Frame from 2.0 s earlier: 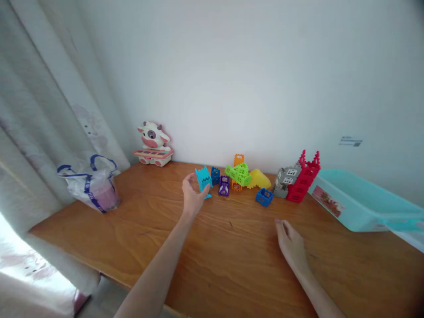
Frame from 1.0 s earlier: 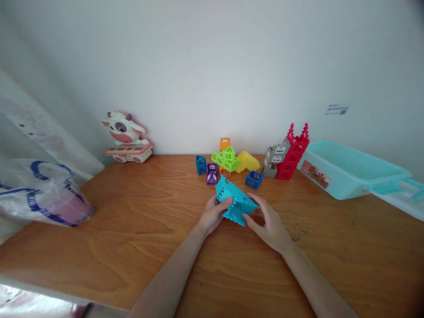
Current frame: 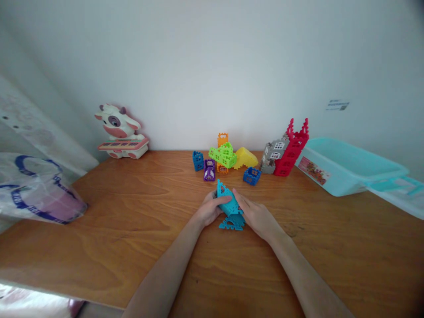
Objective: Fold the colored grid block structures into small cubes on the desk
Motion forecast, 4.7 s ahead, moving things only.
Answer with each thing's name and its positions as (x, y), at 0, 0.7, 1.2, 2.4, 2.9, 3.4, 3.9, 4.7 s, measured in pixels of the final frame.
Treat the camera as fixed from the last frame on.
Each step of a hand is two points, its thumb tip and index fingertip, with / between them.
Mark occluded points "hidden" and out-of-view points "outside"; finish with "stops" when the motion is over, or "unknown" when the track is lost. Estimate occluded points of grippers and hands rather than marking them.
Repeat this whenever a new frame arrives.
teal interlocking tile structure: (229, 204) (224, 191) (232, 197) (244, 194) (247, 190) (242, 202) (234, 210) (232, 216)
teal square tile: hidden hidden hidden (222, 196) (226, 190) (215, 236) stops
left hand: (232, 197)/(230, 193) (218, 185)/(217, 179) (226, 190)/(224, 186) (217, 200)/(224, 187) (225, 190)/(228, 192) (230, 198)/(229, 191) (222, 207)/(237, 197) (228, 213)/(239, 199)
right hand: (245, 207)/(231, 188) (238, 197)/(234, 206) (243, 193)/(238, 194) (264, 186)/(260, 189) (270, 183)/(266, 187) (253, 188)/(255, 200) (235, 200)/(238, 205) (237, 197)/(240, 212)

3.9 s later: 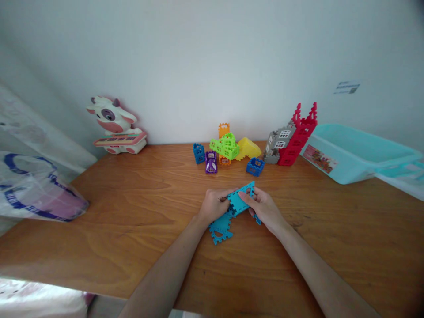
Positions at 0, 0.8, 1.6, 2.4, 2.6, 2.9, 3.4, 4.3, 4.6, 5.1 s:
teal interlocking tile structure: (238, 202) (237, 208) (236, 198) (232, 192) (234, 192) (234, 197) (233, 216) (233, 231) (230, 232) (225, 239)
teal square tile: (221, 226) (221, 226) (225, 225) (223, 217) (226, 219) (230, 226) (259, 241) (261, 250) (257, 252) (258, 258)
left hand: (226, 200)/(241, 189) (233, 205)/(244, 191) (226, 182)/(225, 181) (216, 175)/(218, 176) (223, 180)/(223, 180) (223, 184)/(222, 182) (228, 195)/(227, 198) (238, 200)/(235, 205) (237, 197)/(234, 200) (232, 187)/(236, 192)
right hand: (239, 192)/(243, 197) (242, 189)/(245, 204) (262, 178)/(250, 200) (250, 190)/(249, 187) (251, 189)/(249, 187) (253, 191)/(249, 188) (249, 188)/(246, 191) (243, 190)/(243, 193) (241, 190)/(242, 191) (241, 195)/(240, 194)

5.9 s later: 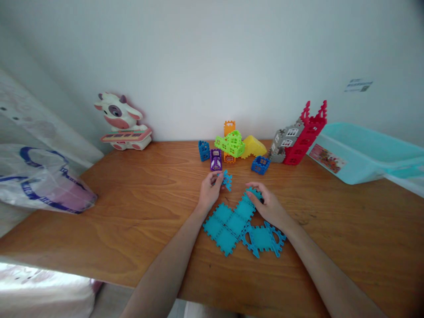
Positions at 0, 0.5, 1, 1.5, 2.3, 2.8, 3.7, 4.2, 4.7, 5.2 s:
teal interlocking tile structure: (230, 223) (233, 216) (233, 218) (233, 218) (228, 225) (225, 226) (228, 224) (231, 224) (230, 232) (229, 250)
teal square tile: (262, 238) (263, 231) (265, 229) (265, 229) (265, 229) (256, 213) (255, 203) (257, 199) (261, 186) (246, 195)
teal triangular tiles: (227, 181) (239, 183) (245, 186) (251, 185) (247, 180) stops
left hand: (225, 174)/(224, 173) (235, 181)/(231, 179) (241, 192)/(241, 184) (242, 195)/(241, 182) (241, 202)/(237, 202) (234, 194)/(232, 189) (236, 194)/(237, 191) (236, 194)/(236, 192) (235, 192)/(230, 195) (238, 186)/(237, 184)
right hand: (248, 192)/(246, 185) (247, 191)/(247, 188) (249, 189)/(249, 189) (250, 188)/(250, 184) (254, 188)/(251, 187) (249, 218)/(249, 200) (247, 201)/(246, 197) (247, 204)/(249, 208) (255, 188)/(258, 195) (247, 192)/(247, 194)

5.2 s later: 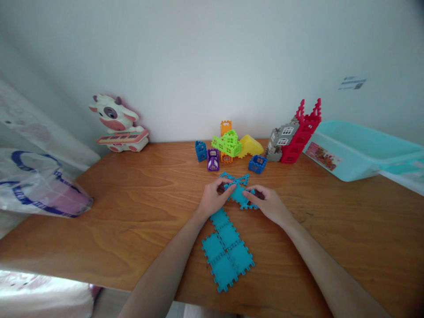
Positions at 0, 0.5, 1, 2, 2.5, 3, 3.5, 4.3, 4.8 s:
teal square tile: (241, 195) (238, 188) (233, 183) (241, 189) (261, 184) hidden hidden (260, 191) (260, 191)
teal triangular tiles: (237, 179) (237, 179) (237, 179) (237, 179) (237, 179) (237, 179) (241, 188) (229, 191) (232, 194)
left hand: (235, 186)/(234, 184) (231, 180)/(227, 183) (225, 175)/(220, 177) (235, 184)/(229, 186) (224, 178)/(221, 177) (222, 178)/(218, 178) (223, 183)/(228, 179) (225, 181)/(226, 177) (233, 193)/(230, 183)
right hand: (244, 192)/(244, 193) (244, 188)/(245, 192) (250, 183)/(248, 181) (244, 189)/(245, 195) (263, 178)/(265, 178) (249, 191)/(245, 181) (236, 199)/(241, 198) (238, 199)/(234, 195) (240, 199)/(240, 196)

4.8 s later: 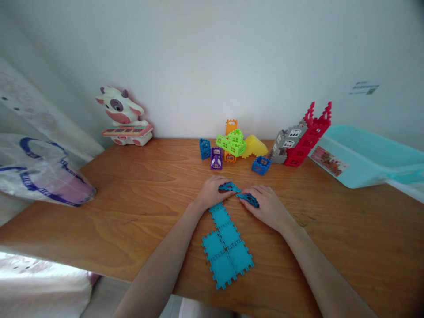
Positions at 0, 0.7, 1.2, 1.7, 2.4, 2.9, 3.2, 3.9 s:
teal triangular tiles: (238, 193) (243, 190) (243, 194) (244, 191) (247, 192) (256, 189) (252, 187) (249, 187)
left hand: (235, 192)/(233, 182) (235, 195)/(237, 187) (237, 199)/(240, 186) (248, 204)/(239, 185) (249, 203)/(247, 184) (243, 188)/(245, 182) (240, 185)/(240, 178) (239, 181)/(236, 180)
right hand: (243, 199)/(242, 196) (247, 189)/(250, 187) (243, 193)/(244, 189) (248, 190)/(252, 181) (246, 190)/(250, 183) (251, 187)/(252, 178) (256, 181)/(262, 172) (266, 176)/(259, 178)

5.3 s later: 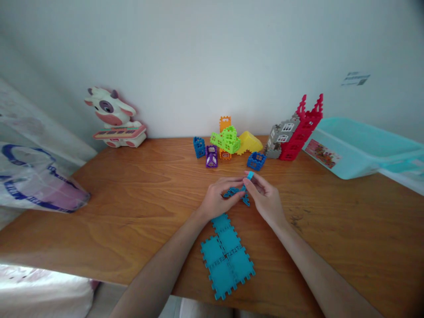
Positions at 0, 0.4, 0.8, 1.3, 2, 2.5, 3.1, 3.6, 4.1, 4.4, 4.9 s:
left hand: (243, 195)/(245, 183) (232, 198)/(235, 186) (233, 198)/(241, 186) (238, 198)/(241, 187) (234, 197)/(240, 186) (232, 198)/(241, 192) (240, 201)/(246, 193) (234, 192)/(234, 185) (237, 197)/(239, 190) (236, 195)/(237, 189) (230, 192)/(238, 187)
right hand: (246, 180)/(244, 171) (240, 196)/(236, 190) (241, 199)/(231, 189) (241, 198)/(233, 190) (240, 196)/(239, 185) (240, 199)/(243, 193) (238, 200)/(240, 190) (243, 197)/(246, 189) (250, 184)/(252, 176) (244, 190)/(243, 195) (236, 199)/(237, 198)

